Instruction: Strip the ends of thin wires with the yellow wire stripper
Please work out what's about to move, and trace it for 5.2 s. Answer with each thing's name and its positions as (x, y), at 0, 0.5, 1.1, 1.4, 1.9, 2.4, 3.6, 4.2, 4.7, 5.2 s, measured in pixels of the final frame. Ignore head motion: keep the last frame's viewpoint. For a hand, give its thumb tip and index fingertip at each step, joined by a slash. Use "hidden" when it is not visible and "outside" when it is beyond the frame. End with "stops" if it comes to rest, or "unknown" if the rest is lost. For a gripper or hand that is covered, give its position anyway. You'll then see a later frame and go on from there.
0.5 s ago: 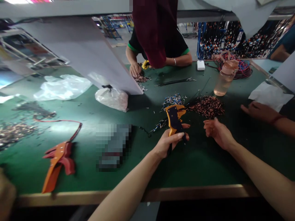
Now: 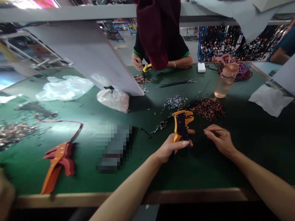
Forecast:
yellow and navy wire stripper: (182, 126) (189, 133) (191, 135) (190, 135) (180, 127) (180, 125) (191, 134) (190, 135) (182, 128) (184, 129)
thin black wire: (219, 130) (219, 125) (218, 126) (217, 126) (218, 127) (216, 130) (222, 138) (222, 140) (217, 130) (212, 134)
left hand: (188, 143)/(193, 133) (193, 154)/(198, 142) (195, 156)/(199, 146) (199, 152)/(198, 149) (189, 144)/(193, 139) (186, 142)/(192, 132) (200, 155)/(201, 145) (202, 153)/(197, 149) (193, 145)/(194, 138) (193, 147)/(196, 138)
right hand: (204, 131)/(204, 134) (210, 127)/(210, 127) (209, 127)/(208, 128) (209, 127)/(208, 129) (208, 126)/(208, 130) (202, 132)/(202, 136) (202, 137)/(201, 142) (201, 139)/(201, 144) (203, 131)/(203, 136) (198, 135)/(197, 139)

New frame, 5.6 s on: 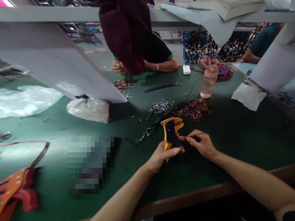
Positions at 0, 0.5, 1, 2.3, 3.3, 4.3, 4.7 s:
yellow and navy wire stripper: (171, 133) (171, 132) (176, 138) (172, 134) (169, 132) (176, 137) (176, 138)
thin black wire: (201, 134) (211, 127) (206, 125) (204, 125) (210, 130) (208, 140) (208, 141)
left hand: (180, 149)/(184, 139) (178, 148)/(184, 138) (181, 157)/(187, 145) (182, 149)/(182, 146) (179, 149)/(184, 136) (187, 154)/(186, 147) (190, 154)/(184, 152)
right hand: (186, 138)/(185, 141) (196, 127)/(197, 132) (198, 125)/(197, 130) (196, 126)/(196, 131) (194, 130)/(195, 135) (189, 140)/(189, 146) (188, 141)/(188, 147)

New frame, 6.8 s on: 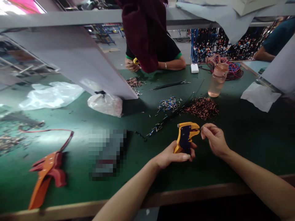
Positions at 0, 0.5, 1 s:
left hand: (189, 159)/(195, 148) (192, 161)/(196, 152) (194, 152)/(191, 151)

